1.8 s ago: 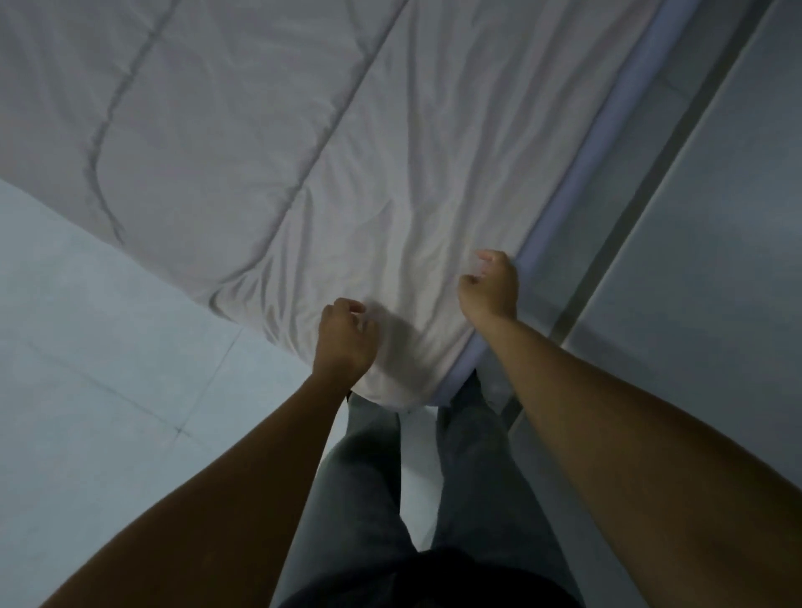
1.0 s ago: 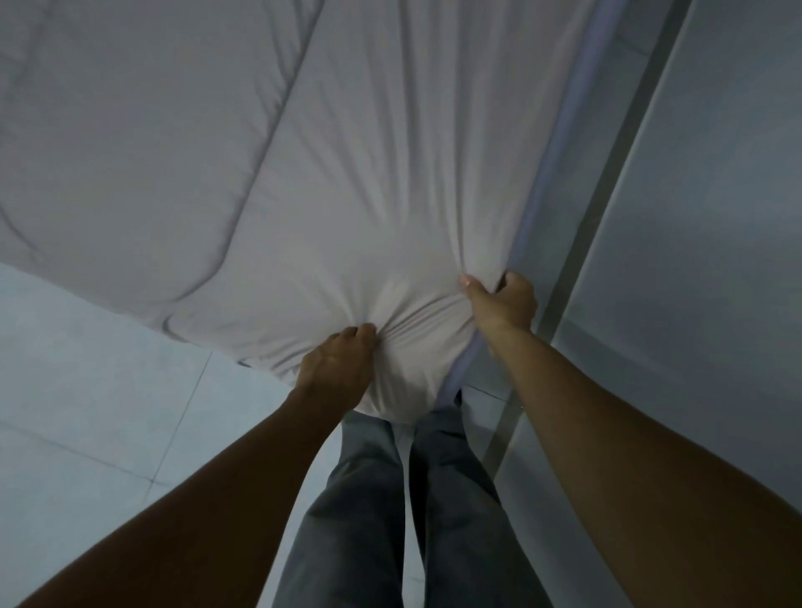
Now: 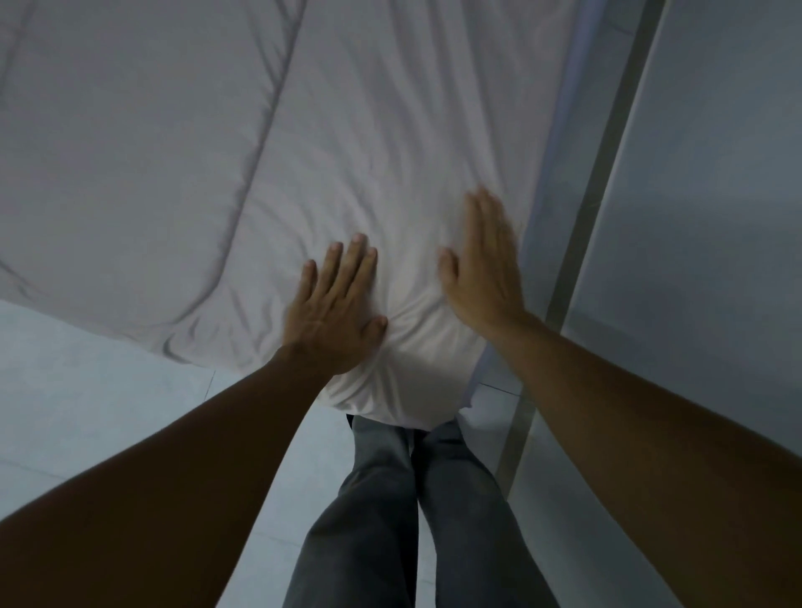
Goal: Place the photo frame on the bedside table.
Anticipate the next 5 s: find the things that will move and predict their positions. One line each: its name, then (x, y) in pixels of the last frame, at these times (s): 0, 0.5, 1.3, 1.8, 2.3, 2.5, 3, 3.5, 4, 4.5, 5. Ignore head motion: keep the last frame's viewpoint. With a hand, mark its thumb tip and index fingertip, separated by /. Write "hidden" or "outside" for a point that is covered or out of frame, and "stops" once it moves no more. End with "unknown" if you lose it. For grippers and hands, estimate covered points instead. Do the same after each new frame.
beige quilted comforter: (288, 169) outside outside outside outside outside outside outside outside outside outside
left hand: (385, 316)/(366, 248) (370, 323)/(358, 263) outside unknown
right hand: (451, 249)/(477, 197) (483, 299)/(500, 248) outside unknown

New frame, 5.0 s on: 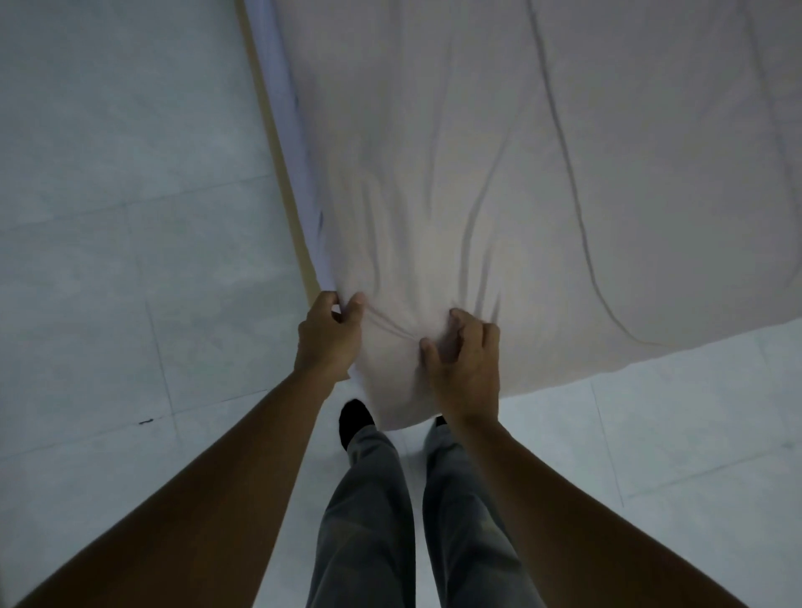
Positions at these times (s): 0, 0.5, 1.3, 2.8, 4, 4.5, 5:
beige quilted comforter: (545, 182) (598, 121) (611, 52) (611, 52) (611, 52) outside outside
left hand: (359, 291)/(349, 307) (361, 318)/(348, 304) outside outside outside outside outside
right hand: (426, 340)/(452, 315) (469, 345)/(454, 343) (249, 19)/outside outside outside outside outside

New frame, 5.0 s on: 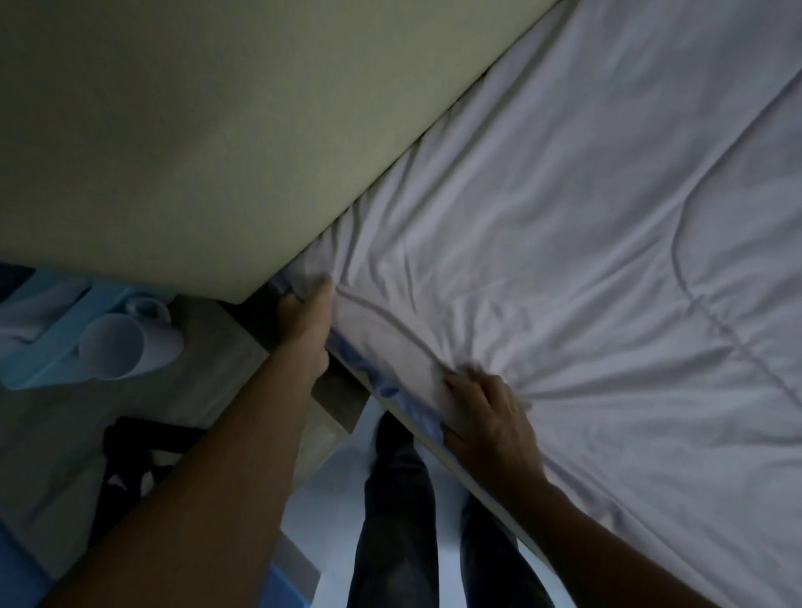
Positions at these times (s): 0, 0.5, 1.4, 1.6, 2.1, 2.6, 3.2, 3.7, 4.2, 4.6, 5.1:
beige quilted comforter: (614, 282) (604, 298) (640, 296) stops
left hand: (327, 275)/(302, 291) (320, 268)/(282, 285) (431, 341)/(414, 286) (545, 374)/(550, 339) outside outside outside outside outside outside outside
right hand: (447, 424)/(455, 385) (458, 440)/(471, 413) (517, 429)/(544, 376) (610, 442)/(640, 400) outside outside outside outside outside outside outside

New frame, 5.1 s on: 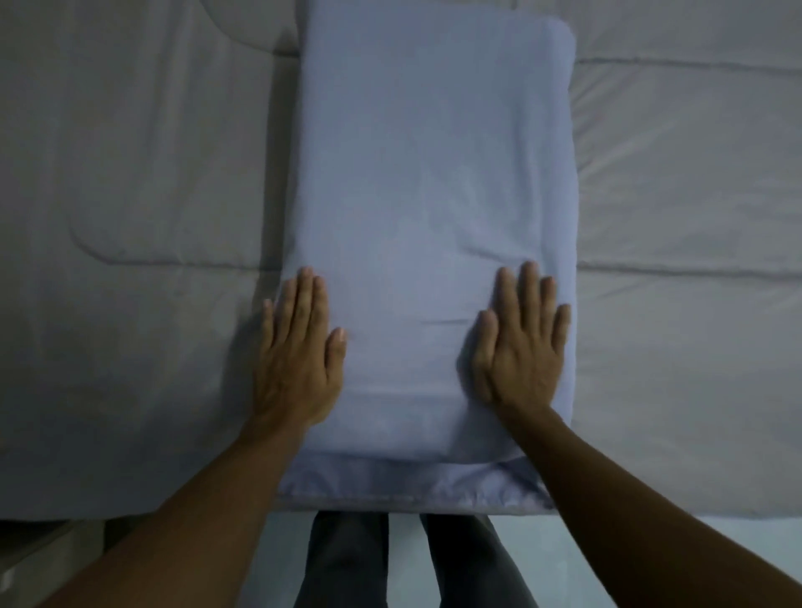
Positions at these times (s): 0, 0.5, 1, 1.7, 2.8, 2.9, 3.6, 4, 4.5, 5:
lavender pillow: (429, 244) (429, 244) (429, 244) (432, 262) (412, 305) (385, 319) outside outside outside outside
left hand: (335, 331)/(314, 283) (368, 224)/(333, 175) (402, 117)/(367, 67) (351, 179)/(318, 136) (289, 259)/(307, 277) (244, 271)/(258, 289) outside outside outside outside
right hand: (493, 315)/(516, 274) (500, 214)/(533, 175) (492, 120)/(535, 82) (533, 186)/(570, 164) (527, 290)/(533, 296) (510, 301)/(519, 304) outside outside outside outside

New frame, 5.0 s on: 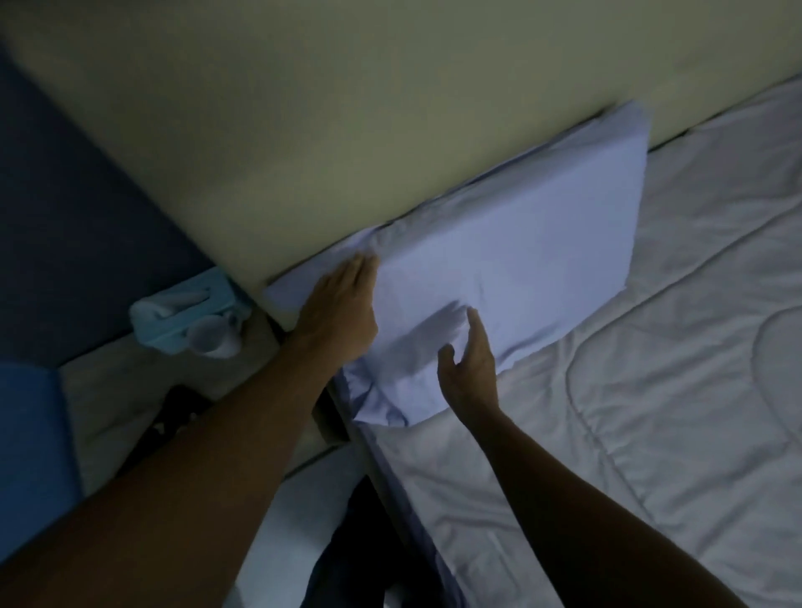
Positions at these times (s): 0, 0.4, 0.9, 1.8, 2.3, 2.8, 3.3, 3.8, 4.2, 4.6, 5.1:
black photo frame: (169, 420) (169, 420) (169, 420) (169, 420) (169, 420) (182, 439) (152, 432) (154, 425) (152, 428) (151, 431) (145, 435)
left hand: (367, 298)/(368, 252) (210, 430)/(212, 390) (26, 603)/outside (150, 520)/(116, 503) (187, 490)/(154, 488) (172, 493)/(140, 501) (141, 487)/(98, 495) (128, 492)/(101, 487) stops
right hand: (449, 344)/(471, 311) (308, 348)/(305, 301) (85, 502)/(55, 449) (186, 465)/(153, 437) (216, 460)/(187, 422) (221, 449)/(200, 422) (218, 457)/(190, 436) (207, 429)/(177, 406) (202, 428)/(180, 413) (202, 423)/(175, 413) (213, 450)/(179, 426)

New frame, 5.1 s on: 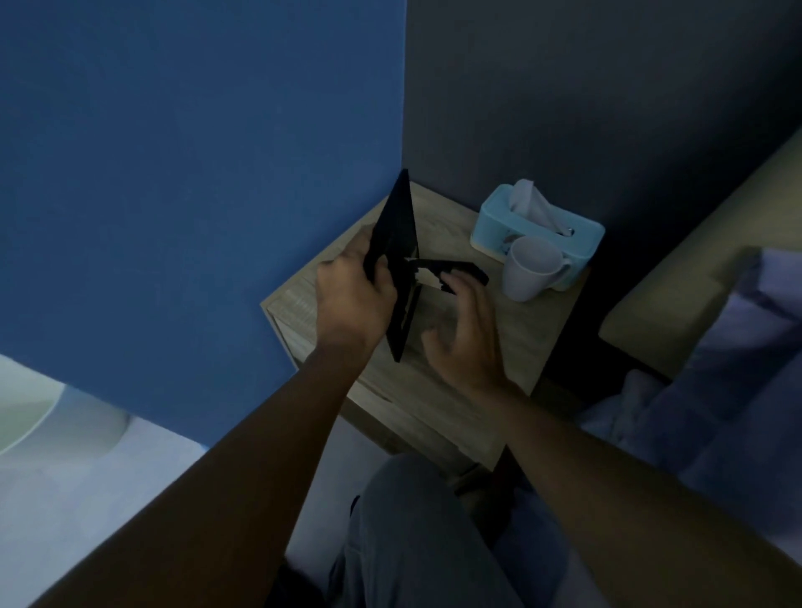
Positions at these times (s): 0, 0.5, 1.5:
black photo frame: (399, 261) (400, 244) (432, 236)
left hand: (377, 252)/(378, 223) (409, 213)/(389, 205) (379, 243)/(382, 218)
right hand: (431, 328)/(445, 275) (428, 303)/(421, 300) (467, 265)/(462, 257)

